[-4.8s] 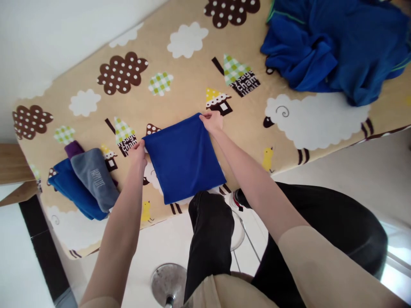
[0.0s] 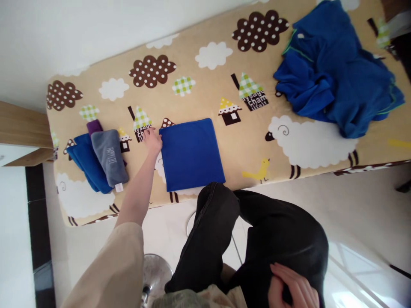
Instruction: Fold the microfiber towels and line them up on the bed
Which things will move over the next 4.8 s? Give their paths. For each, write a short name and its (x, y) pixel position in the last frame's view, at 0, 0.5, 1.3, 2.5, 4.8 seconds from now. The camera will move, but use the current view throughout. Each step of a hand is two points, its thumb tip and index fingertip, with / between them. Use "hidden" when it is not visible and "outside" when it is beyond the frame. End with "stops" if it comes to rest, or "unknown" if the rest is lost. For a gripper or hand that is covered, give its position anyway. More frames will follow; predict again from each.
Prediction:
left hand: (160, 136)/(156, 130) (167, 190)/(167, 188) (167, 188)/(167, 190) unknown
right hand: (275, 272)/(269, 268) (231, 180)/(230, 174) (222, 181)/(222, 181) (222, 180)/(223, 181) (215, 181)/(219, 181)

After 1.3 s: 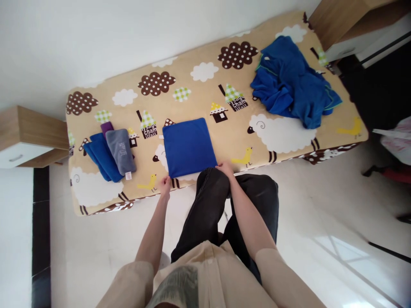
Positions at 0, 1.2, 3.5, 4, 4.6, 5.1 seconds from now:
right hand: (216, 167)/(216, 168) (216, 166)/(216, 168) (209, 166)/(213, 167) (217, 166)/(220, 164) (212, 170)/(212, 168) (211, 162)/(211, 160)

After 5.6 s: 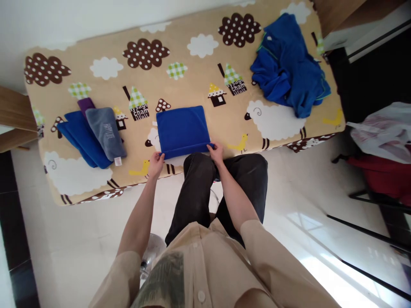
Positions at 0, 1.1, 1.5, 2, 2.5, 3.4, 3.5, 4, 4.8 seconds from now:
royal blue microfiber towel: (183, 132) (184, 137) (184, 136) (184, 136) (184, 136) (184, 138) (184, 138) (184, 138) (184, 141)
left hand: (163, 154)/(162, 153) (165, 157)/(164, 158) (165, 156)/(165, 157) (162, 174)/(158, 167) (172, 173)/(172, 161) (167, 166)/(173, 157) (167, 167)/(173, 158) (166, 158)/(166, 155) (163, 156)/(163, 156)
right hand: (207, 145)/(208, 143) (211, 148)/(211, 149) (211, 149)/(211, 149) (222, 155)/(220, 150) (209, 159)/(204, 150) (210, 155)/(205, 152) (210, 156)/(205, 153) (209, 150)/(207, 148) (208, 147)/(209, 147)

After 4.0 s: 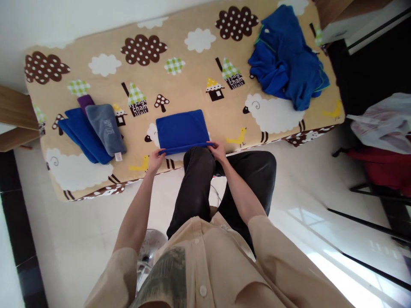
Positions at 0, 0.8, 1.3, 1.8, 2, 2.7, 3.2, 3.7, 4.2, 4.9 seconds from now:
royal blue microfiber towel: (182, 132) (183, 135) (183, 135) (183, 136) (183, 136) (183, 134) (185, 137) stops
left hand: (165, 153)/(166, 150) (163, 151)/(162, 152) (165, 150)/(163, 151) (165, 153)/(162, 152) (168, 158)/(164, 150) (164, 156)/(170, 148) (165, 157)/(166, 151) (162, 149)/(160, 148) (161, 150)/(160, 149) (171, 159)/(171, 149)
right hand: (207, 145)/(206, 142) (207, 141)/(208, 141) (208, 143)/(210, 142) (209, 145)/(210, 141) (208, 147)/(206, 140) (209, 148)/(202, 142) (209, 145)/(207, 141) (207, 136)/(208, 136) (208, 141)/(210, 140) (205, 152)/(198, 145)

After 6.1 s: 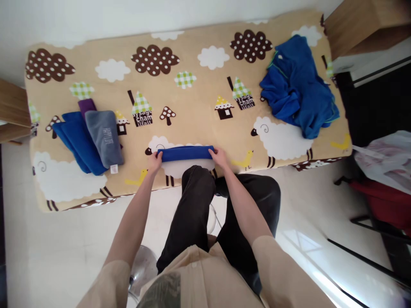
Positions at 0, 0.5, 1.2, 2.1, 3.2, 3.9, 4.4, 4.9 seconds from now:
royal blue microfiber towel: (186, 153) (185, 155) (170, 153) (86, 178) (96, 153) stops
royal blue microfiber towel: (280, 100) (280, 100) (280, 100) (280, 100) (280, 100) (280, 100) (280, 100) (280, 111)
left hand: (161, 152)/(161, 156) (172, 166)/(173, 169) (143, 148)/(145, 145) (39, 185)/(46, 172) (198, 216)/(187, 191) (206, 182)/(197, 167) (206, 179)/(197, 165) (206, 177)/(198, 164)
right hand: (209, 150)/(209, 151) (207, 153)/(202, 146) (187, 163)/(184, 159) (107, 182)/(106, 178) (199, 173)/(195, 174) (234, 129)/(241, 116) unknown

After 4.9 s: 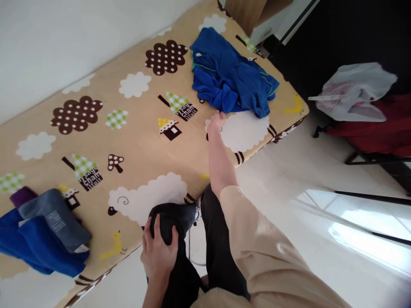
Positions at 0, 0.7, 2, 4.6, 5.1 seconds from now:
royal blue microfiber towel: (215, 114) (210, 171) (203, 274) outside outside
left hand: (171, 226)/(158, 215) (167, 236)/(153, 224) outside/(176, 293) unknown

